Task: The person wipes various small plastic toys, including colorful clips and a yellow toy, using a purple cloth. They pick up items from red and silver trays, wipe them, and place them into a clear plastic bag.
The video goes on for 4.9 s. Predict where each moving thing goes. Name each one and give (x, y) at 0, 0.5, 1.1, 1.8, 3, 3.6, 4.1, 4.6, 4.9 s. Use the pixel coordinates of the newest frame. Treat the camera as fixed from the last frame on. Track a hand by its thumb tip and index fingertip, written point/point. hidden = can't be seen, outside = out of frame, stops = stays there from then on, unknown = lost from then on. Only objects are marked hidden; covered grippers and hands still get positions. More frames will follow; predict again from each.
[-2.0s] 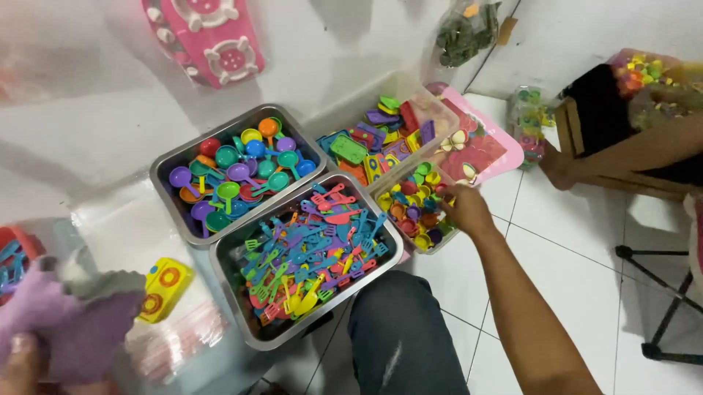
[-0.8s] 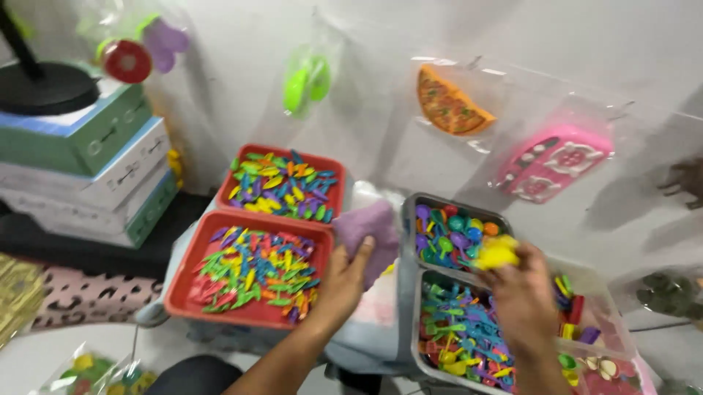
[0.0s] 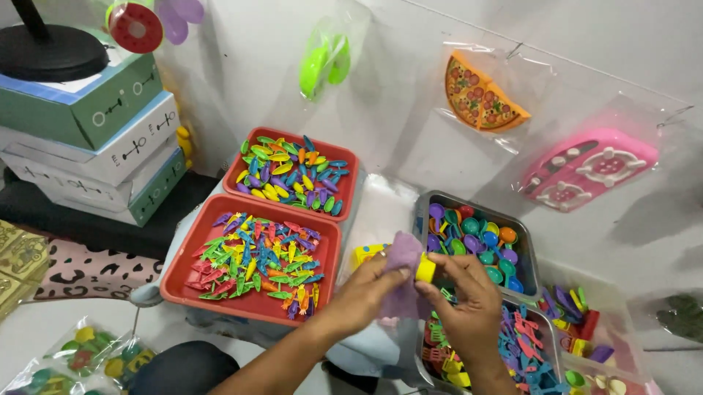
purple cloth: (403, 274) (399, 237) (409, 258) (411, 273) (404, 280) (402, 276) (412, 288) (406, 278) (408, 282)
small yellow toy pot: (425, 268) (454, 251) (425, 255) (423, 275) (429, 272) (425, 266) (430, 269) (426, 266) (424, 264)
left hand: (400, 274)/(413, 274) (391, 258)/(399, 237) (403, 267)/(416, 253) (405, 267)/(413, 274) (411, 276)/(412, 264) (405, 274)/(398, 260) (405, 286)/(409, 262) (396, 273)/(407, 249) (400, 277)/(410, 265)
right hand: (419, 288)/(430, 258) (448, 271)/(464, 244) (422, 282)/(429, 260) (416, 297)/(423, 262) (429, 286)/(430, 261) (419, 284)/(419, 253) (433, 279)/(433, 259) (419, 277)/(414, 256) (421, 277)/(422, 259)

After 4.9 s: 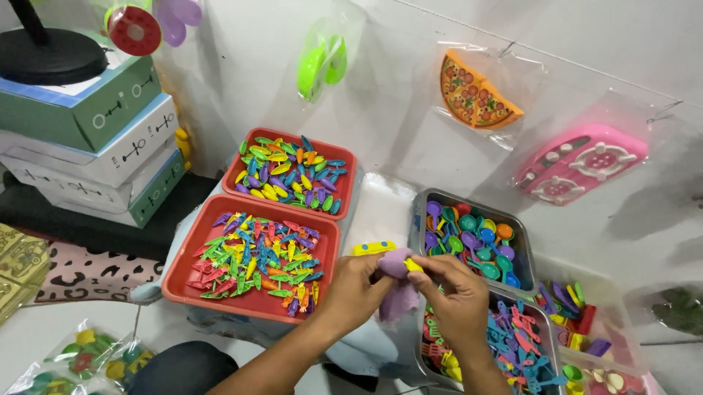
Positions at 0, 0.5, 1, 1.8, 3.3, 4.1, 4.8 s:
purple cloth: (398, 283) (399, 276) (372, 239) (324, 209) (397, 245) (400, 275) (365, 260)
small yellow toy pot: (413, 266) (414, 262) (426, 258) (407, 284) stops
left hand: (390, 279)/(400, 267) (393, 277)/(399, 261) (364, 234)/(374, 228) (308, 190)/(314, 193) (379, 250)/(408, 242) (394, 273)/(391, 261) (365, 257)/(369, 254)
right hand: (410, 279)/(412, 260) (417, 278)/(415, 256) (431, 262)/(430, 244) (476, 251)/(475, 245) (413, 257)/(407, 254) (423, 282)/(419, 271) (420, 273)/(420, 261)

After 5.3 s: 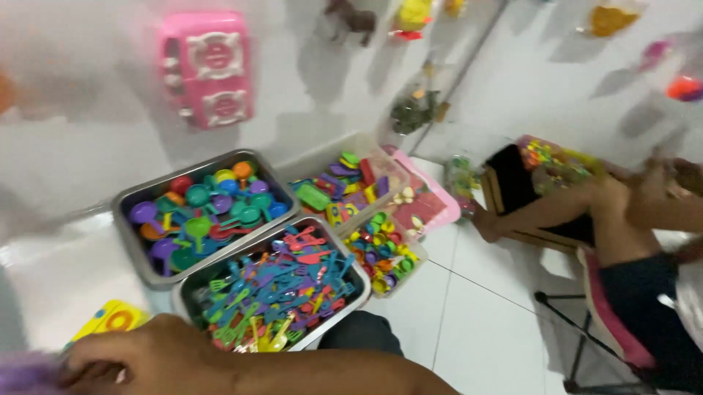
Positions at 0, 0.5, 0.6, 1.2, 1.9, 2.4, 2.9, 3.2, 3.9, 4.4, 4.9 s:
purple cloth: (103, 368) (125, 364) (146, 370) (115, 378) (95, 373) (126, 369) outside (7, 380) (16, 375) (35, 371) (49, 369)
small purple toy pan: (73, 350) (109, 339) (114, 336) (117, 329) (50, 367) (91, 343) (120, 326) (107, 333) stops
right hand: (94, 393)/(77, 383) (137, 355)/(112, 333) (146, 345)/(121, 333) (157, 308)/(139, 292) (136, 344)/(119, 330) (156, 343)/(142, 339) (176, 303)/(162, 296) (198, 256)/(190, 244) (260, 290)/(263, 283) (273, 268)/(286, 275) (261, 254)/(296, 268)

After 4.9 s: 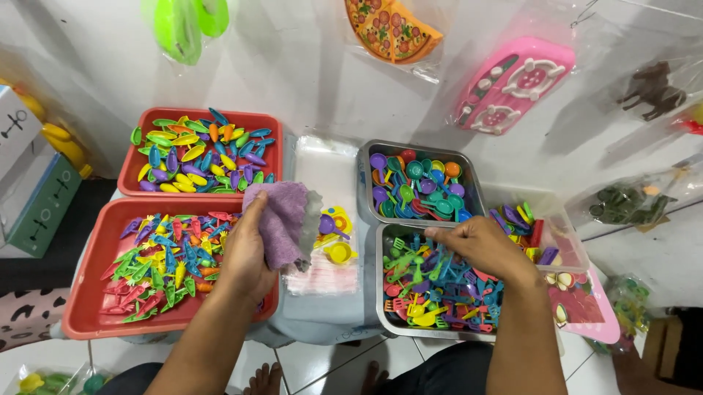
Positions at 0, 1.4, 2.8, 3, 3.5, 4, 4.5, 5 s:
purple cloth: (283, 223) (303, 230) (333, 252) (344, 260) (350, 265) (352, 274) (352, 274) (338, 265)
blue toy utensil set: hidden hidden (370, 235) (368, 246) (372, 242) (374, 260) (376, 264) (362, 261)
left hand: (261, 190)/(271, 194) (292, 196)/(294, 214) (325, 233)/(341, 240) (338, 238)/(354, 249) (354, 264)/(355, 244) (351, 260)/(357, 255) (348, 252)/(345, 263) (342, 240)/(350, 241)
right hand: (438, 235)/(460, 264) (432, 233)/(441, 232) (378, 230)/(379, 217) (371, 235)/(370, 226) (369, 238)/(369, 221) (369, 242)/(361, 229) (372, 251)/(356, 240) (367, 255)/(358, 235)

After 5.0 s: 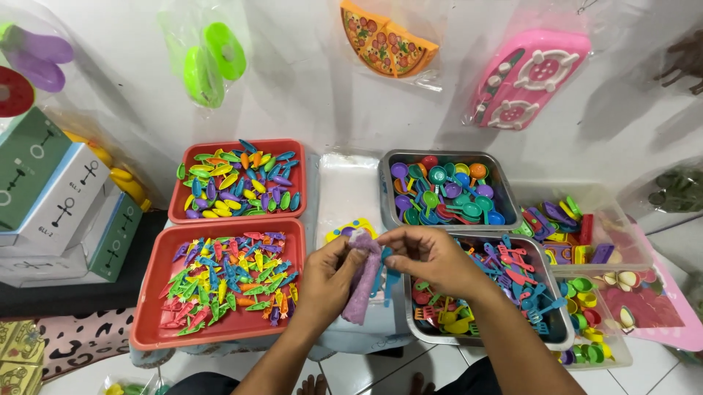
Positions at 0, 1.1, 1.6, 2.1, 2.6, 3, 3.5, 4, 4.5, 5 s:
purple cloth: (362, 276) (373, 268) (359, 256) (360, 259) (363, 270) (372, 269) (355, 261) (360, 267) (363, 277) (364, 276)
blue toy utensil set: (386, 271) (386, 234) (365, 220) (367, 222) (385, 237) (386, 224) (377, 221) (373, 226) (393, 254) (402, 259)
left hand: (364, 252)/(373, 253) (367, 255)/(368, 244) (351, 243)/(345, 233) (356, 250)/(345, 236) (364, 252)/(360, 234) (365, 255)/(361, 233) (352, 243)/(347, 228) (354, 244)/(356, 239) (373, 266)/(373, 244) (373, 259)/(374, 254)
right hand: (390, 265)/(380, 246) (396, 238)/(398, 235) (383, 263)/(393, 208) (387, 248)/(383, 223) (397, 244)/(392, 233) (398, 234)/(396, 225) (389, 251)/(389, 245) (376, 257)/(376, 251) (398, 244)/(395, 215) (413, 229)/(405, 217)

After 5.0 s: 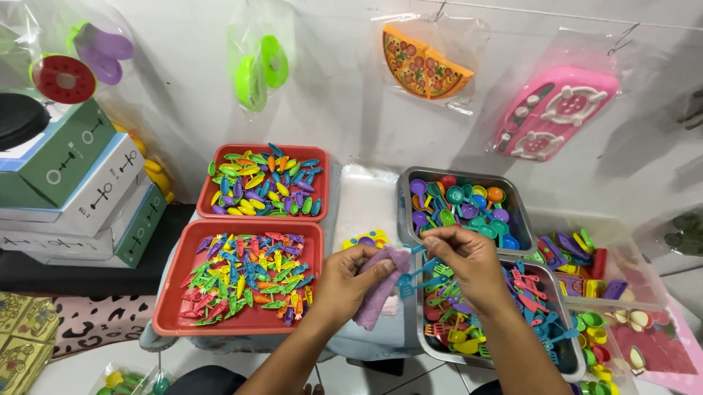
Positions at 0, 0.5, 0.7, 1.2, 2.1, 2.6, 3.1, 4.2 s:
purple cloth: (380, 284) (368, 267) (375, 270) (382, 274) (376, 273) (378, 276) (381, 274) (312, 243)
blue toy utensil set: (418, 271) (414, 241) (410, 242) (404, 242) (402, 248) (401, 246) (399, 246) (385, 258)
left hand: (390, 268)/(391, 263) (368, 246)/(380, 242) (375, 250)/(386, 244) (378, 252)/(383, 248) (375, 251)/(384, 250) (377, 267)/(383, 253) (383, 271)/(382, 256) (279, 211)/(303, 208)
right hand: (431, 243)/(424, 231) (437, 245)/(435, 236) (431, 247)/(429, 239) (418, 247)/(417, 241) (411, 262)/(410, 256) (412, 261)/(407, 253) (415, 262)/(409, 256) (402, 254)/(398, 242)

